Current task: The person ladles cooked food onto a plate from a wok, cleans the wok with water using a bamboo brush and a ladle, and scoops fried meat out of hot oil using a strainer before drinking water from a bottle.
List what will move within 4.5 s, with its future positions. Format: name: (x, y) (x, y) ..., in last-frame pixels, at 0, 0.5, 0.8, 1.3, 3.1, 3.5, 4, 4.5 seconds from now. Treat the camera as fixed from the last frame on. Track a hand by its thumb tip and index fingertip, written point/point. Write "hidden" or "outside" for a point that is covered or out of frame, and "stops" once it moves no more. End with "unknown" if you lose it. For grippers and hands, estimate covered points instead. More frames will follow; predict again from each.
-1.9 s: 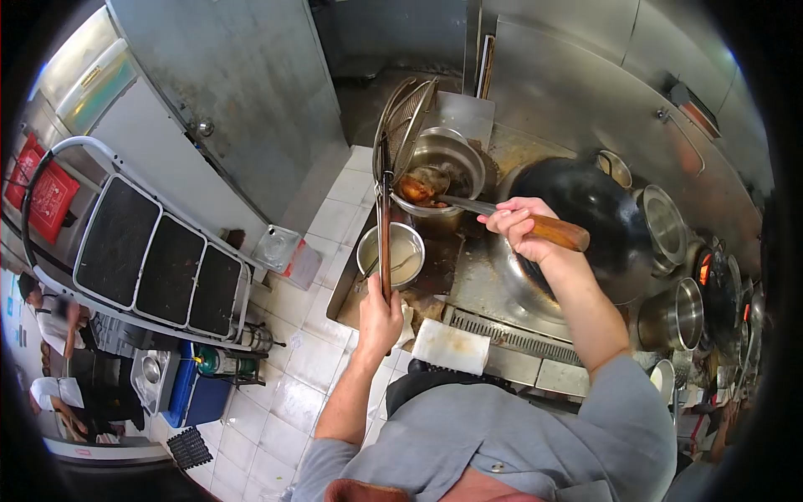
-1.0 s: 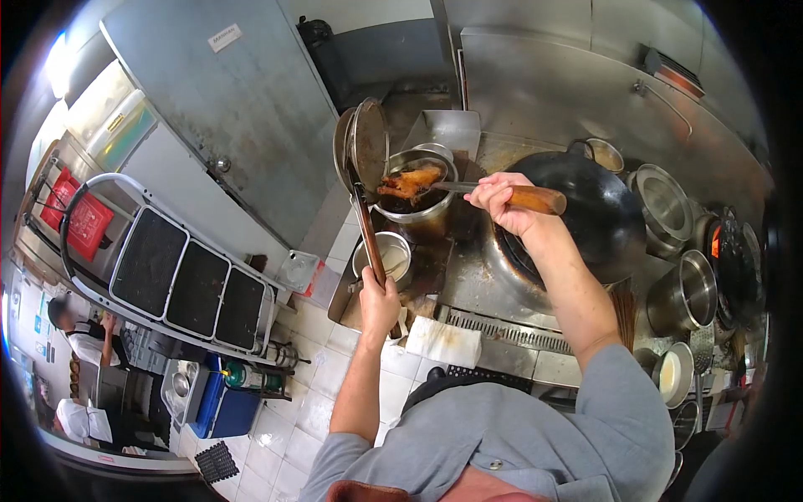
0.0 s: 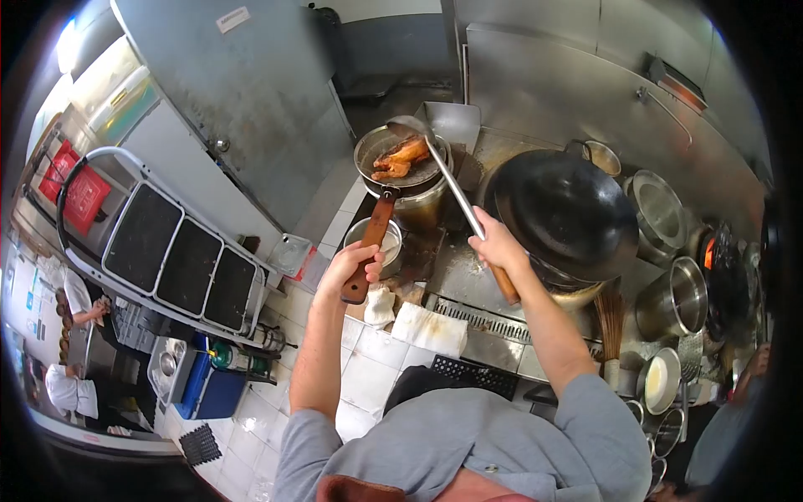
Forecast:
steel ladle with wooden handle: (459, 198) (433, 208) (434, 197) (474, 344) (422, 336) stops
wire strainer with wooden handle: (389, 192) (402, 211) (398, 219) (379, 241) (379, 241) (353, 225) (343, 204) (315, 203)
piece of fried meat: (400, 158) (396, 174) (401, 173) (405, 170) (405, 170) (398, 168) (398, 161) (377, 157)
steel mixing bowl: hidden hidden hidden hidden hidden hidden (469, 395) (431, 182)
left hand: (376, 247)/(377, 248) (354, 255)/(364, 258) (379, 260)/(389, 261) (320, 283)/(352, 279) (355, 329)/(360, 285) (322, 251)/(313, 253) (326, 240)/(331, 244) (310, 272)/(311, 270)
right hand: (473, 241)/(473, 208) (450, 273)/(455, 254) (443, 277)/(451, 252) (443, 411)/(465, 390) unknown

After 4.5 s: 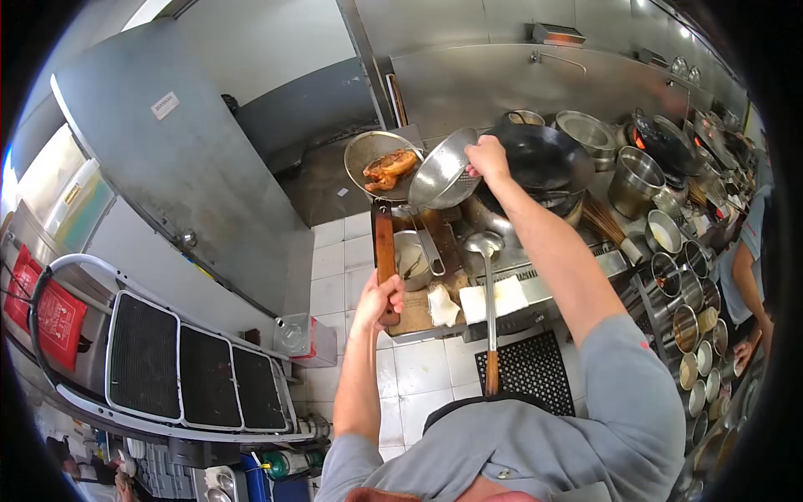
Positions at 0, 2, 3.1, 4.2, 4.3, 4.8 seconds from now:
wire strainer with wooden handle: (381, 206) (445, 201) (425, 156) (458, 99) (465, 90) (433, 136)
left hand: (397, 277)/(396, 275) (435, 238)/(437, 224) (405, 200)/(408, 205) (450, 133)/(447, 136) (463, 131)/(461, 133) (430, 203)/(430, 207)

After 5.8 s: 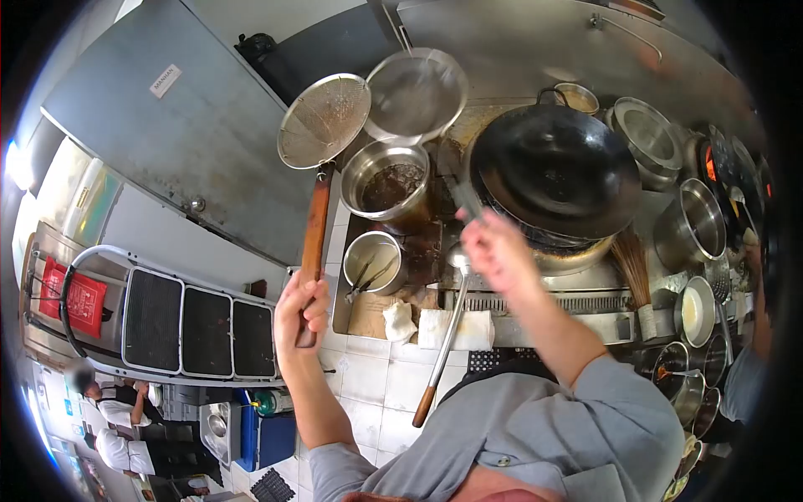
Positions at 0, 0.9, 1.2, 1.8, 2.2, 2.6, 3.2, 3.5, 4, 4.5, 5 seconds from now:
steel ladle with wooden handle: (450, 333) (450, 333) (450, 333) (450, 333) (450, 333) (449, 333) (446, 334) (443, 334) (540, 253) (661, 169) (665, 158)
wire strainer with wooden handle: (325, 172) (374, 207) (374, 213) stops
fine mesh sieve with metal handle: (424, 110) (465, 60) (404, 143) (389, 155) stops
left hand: (311, 284)/(318, 271) (345, 282)/(363, 282) (344, 278)/(378, 274) (329, 289)/(336, 285) unknown
right hand: (473, 222)/(466, 216) (534, 101)/(529, 99) (440, 234)/(444, 234) (522, 395)/(528, 381) unknown

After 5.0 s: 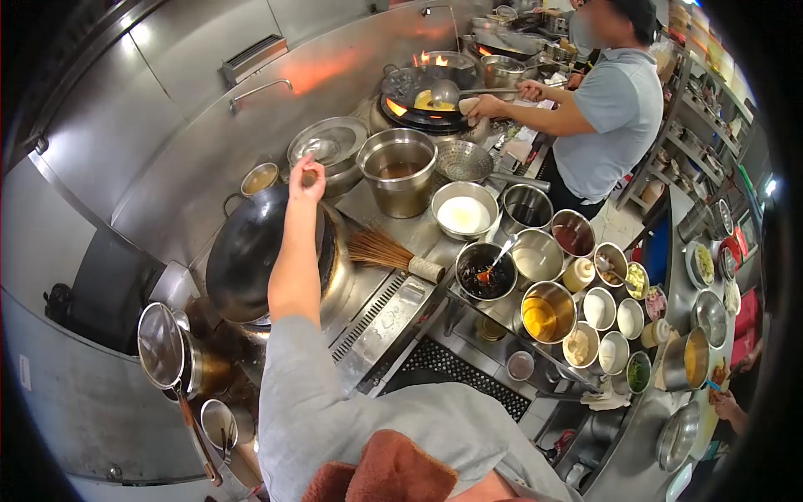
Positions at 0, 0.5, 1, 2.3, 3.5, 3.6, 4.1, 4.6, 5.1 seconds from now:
steel ladle with wooden handle: (310, 166) (248, 229) (249, 368) hidden hidden hidden (317, 453) stops
left hand: (309, 154)/(304, 161) (238, 222)/(237, 233) (291, 412)/(281, 414) unknown
right hand: (520, 434)/(519, 434) (536, 422)/(535, 421) (530, 401)/(529, 404) unknown

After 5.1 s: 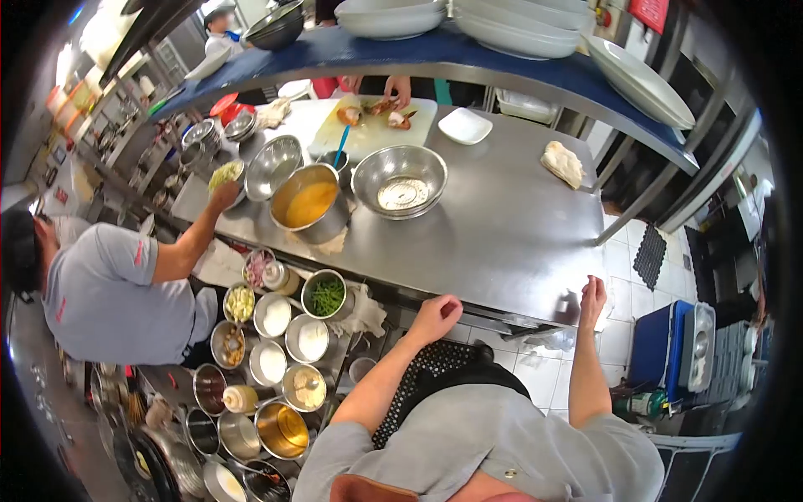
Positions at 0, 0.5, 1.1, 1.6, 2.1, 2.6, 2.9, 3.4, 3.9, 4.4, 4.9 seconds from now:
dark flip-top water bottle: hidden hidden hidden hidden hidden hidden hidden (453, 340) (550, 340) (583, 273) (585, 271)
left hand: (459, 310)/(456, 307) (442, 277)/(454, 285) (500, 387)/(496, 392) (464, 292)/(454, 285) (450, 277)/(441, 272) (448, 286)/(440, 279) (446, 295)/(433, 286) (456, 330)/(434, 323) (564, 348)/(539, 327) (586, 283)/(563, 249) (592, 277)/(567, 248)
right hand: (591, 277)/(586, 278) (579, 287)/(575, 293) (571, 297)/(568, 303) (579, 298)/(578, 299) (578, 299)/(578, 299) (575, 300)/(575, 300) (576, 299)/(574, 300) (574, 298)/(573, 297) (602, 317)/(599, 304) (599, 268)/(598, 253) (602, 263)/(597, 250)

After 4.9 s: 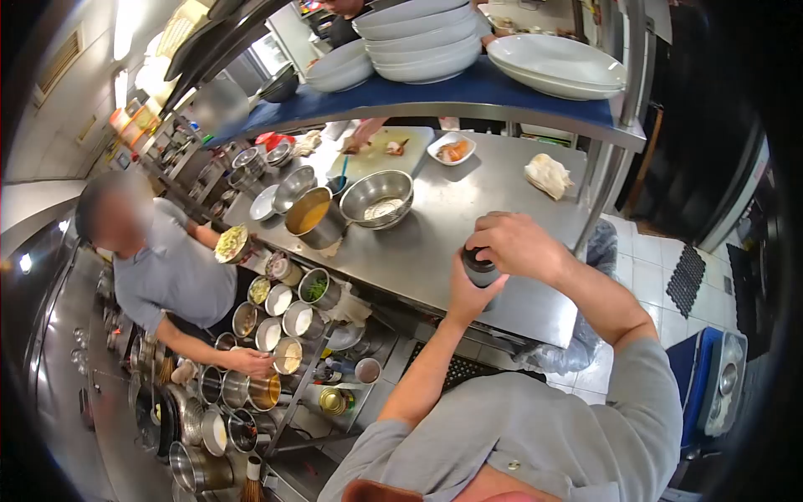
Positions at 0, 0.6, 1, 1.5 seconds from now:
right hand: (488, 257)/(479, 244) (485, 260)/(476, 249) (495, 204)/(491, 208) (527, 251)/(527, 253)

